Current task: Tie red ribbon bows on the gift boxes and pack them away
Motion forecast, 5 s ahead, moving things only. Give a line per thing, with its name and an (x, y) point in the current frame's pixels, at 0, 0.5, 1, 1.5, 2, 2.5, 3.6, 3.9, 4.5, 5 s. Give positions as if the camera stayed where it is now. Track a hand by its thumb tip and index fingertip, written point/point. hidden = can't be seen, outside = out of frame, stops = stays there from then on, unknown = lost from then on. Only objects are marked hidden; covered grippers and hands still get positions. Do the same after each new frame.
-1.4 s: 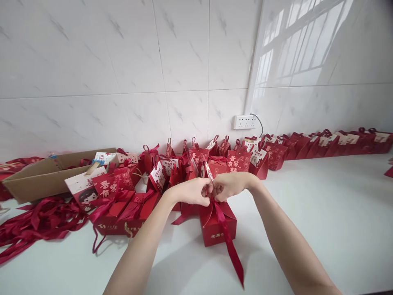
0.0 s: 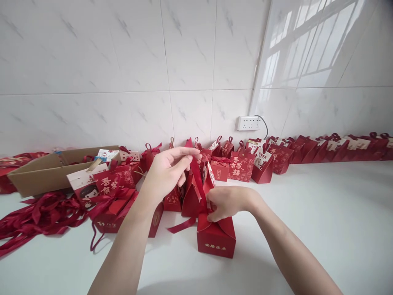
square red gift box: (216, 234) (205, 237) stops
red satin ribbon: (198, 193) (199, 187) (203, 168) (203, 166) (195, 175) (206, 168) (209, 161) (208, 166) (208, 164) (204, 176)
left hand: (191, 157)/(198, 155) (189, 155)/(193, 151) (196, 154)/(177, 128) (204, 158)/(203, 161) (195, 149)/(193, 153) (197, 154)/(187, 167) (204, 156)/(207, 144) (215, 166)/(216, 152) (211, 160)/(217, 159) (206, 158)/(208, 161)
right hand: (212, 221)/(221, 210) (230, 183)/(230, 190) (218, 178)/(217, 183) (210, 163)/(211, 173) (226, 153)/(223, 162) (200, 170)/(202, 173) (216, 155)/(218, 161) (210, 164)/(211, 167) (219, 155)/(220, 160) (212, 176)/(212, 185)

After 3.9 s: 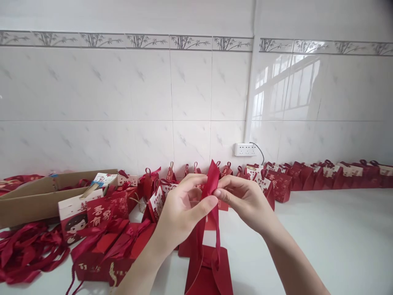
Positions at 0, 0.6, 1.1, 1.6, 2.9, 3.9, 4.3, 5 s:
square red gift box: (209, 276) (209, 276) (209, 276) (209, 276) outside outside outside outside
red satin ribbon: (210, 194) (210, 193) (206, 205) (210, 213) (212, 257) (211, 268) (213, 271) outside
left hand: (217, 195)/(217, 180) (213, 188)/(218, 187) (208, 186)/(210, 189) (208, 202)/(218, 205) (158, 244)/(156, 245) (191, 264)/(188, 272) (188, 267)/(180, 274) outside
right hand: (212, 193)/(213, 195) (220, 184)/(221, 188) (214, 206)/(215, 215) (212, 208)/(207, 199) (297, 244)/(299, 237) (234, 267)/(241, 291) (241, 275)/outside outside

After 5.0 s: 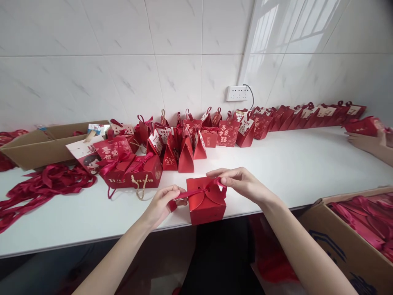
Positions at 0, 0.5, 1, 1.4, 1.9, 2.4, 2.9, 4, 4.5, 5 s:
left hand: (183, 191)/(179, 200) (187, 192)/(185, 198) (204, 174)/(206, 178) (201, 182)/(200, 182) (204, 183)/(202, 191) (203, 182)/(203, 194) (204, 182)/(204, 187) (202, 182)/(199, 187) (204, 186)/(201, 190) (200, 186)/(199, 191)
right hand: (219, 181)/(215, 186) (204, 182)/(197, 185) (203, 186)/(199, 190) (201, 184)/(202, 188) (206, 183)/(204, 184) (206, 181)/(205, 189) (208, 181)/(209, 182) (211, 185)/(211, 185) (213, 189)/(211, 193) (215, 188)/(213, 193)

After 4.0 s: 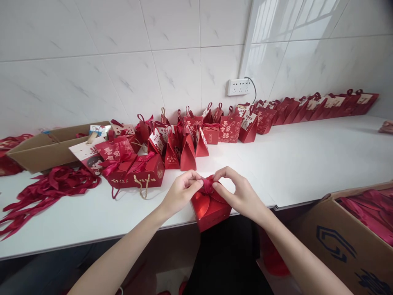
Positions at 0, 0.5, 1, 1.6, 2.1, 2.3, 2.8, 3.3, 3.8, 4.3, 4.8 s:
red satin ribbon: (208, 186) (209, 188) (206, 188) (206, 194) (206, 193) (206, 195) (207, 195) (207, 196) (204, 198) (202, 199) (207, 196)
left hand: (203, 180)/(201, 185) (205, 184)/(203, 188) (201, 184)/(201, 188) (191, 201)/(189, 205) (199, 197)/(196, 212) (197, 199)/(193, 215) (192, 198)/(187, 213) (190, 200)/(185, 214) (192, 202)/(188, 214) (192, 203)/(189, 213) (194, 204)/(203, 196)
right hand: (213, 183)/(213, 183) (215, 187)/(213, 191) (217, 186)/(216, 191) (229, 187)/(227, 192) (217, 186)/(227, 199) (215, 188)/(223, 198) (223, 187)/(232, 196) (226, 191)/(234, 197) (191, 197)/(200, 198) (191, 192)/(193, 195) (189, 179)/(191, 183)

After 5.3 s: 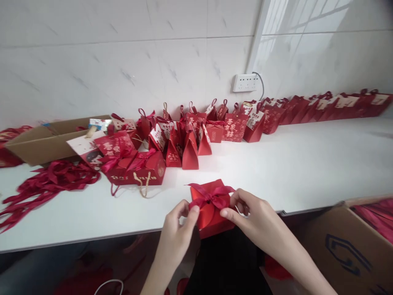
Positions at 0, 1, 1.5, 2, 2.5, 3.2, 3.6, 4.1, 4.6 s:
square red gift box: (213, 210) (214, 202) (226, 200) (237, 198) (221, 203) (220, 204) (223, 207) (224, 207) (223, 204)
red satin ribbon: (211, 197) (215, 192) (226, 190) (237, 188) (219, 194) (217, 195) (218, 196) (218, 191) (219, 192)
left hand: (199, 204)/(193, 221) (197, 195)/(196, 192) unknown
right hand: (224, 207)/(236, 214) (242, 196)/(243, 204) unknown

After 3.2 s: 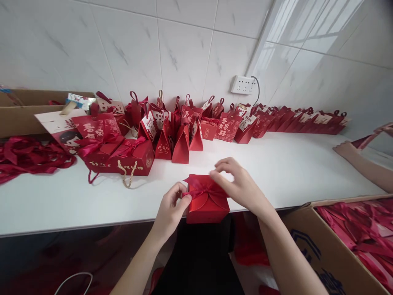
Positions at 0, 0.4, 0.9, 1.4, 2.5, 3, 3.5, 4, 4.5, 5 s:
square red gift box: (207, 199) (209, 202) (210, 202) (210, 199) (209, 197) (208, 199) (208, 197) (208, 209) (210, 211) (213, 214)
red satin ribbon: (205, 190) (205, 191) (205, 187) (207, 188) (208, 189) (207, 188) (209, 186) (209, 196) (208, 198) (210, 206)
left hand: (189, 193)/(183, 201) (191, 199)/(207, 192) (191, 199)/(209, 188) (193, 196)/(193, 182) (190, 193)/(182, 205) (183, 186)/(185, 194) (195, 173)/(201, 172) (204, 174)/(198, 179) (202, 176)/(197, 181) (208, 181)/(204, 186)
right hand: (213, 173)/(216, 180) (199, 179)/(200, 186) (200, 168)/(201, 176) (225, 183)/(234, 204) (231, 186)/(235, 200) (236, 179)/(233, 189) (235, 193)/(231, 186) (218, 172)/(219, 180) (207, 175)/(215, 182) (229, 179)/(225, 177)

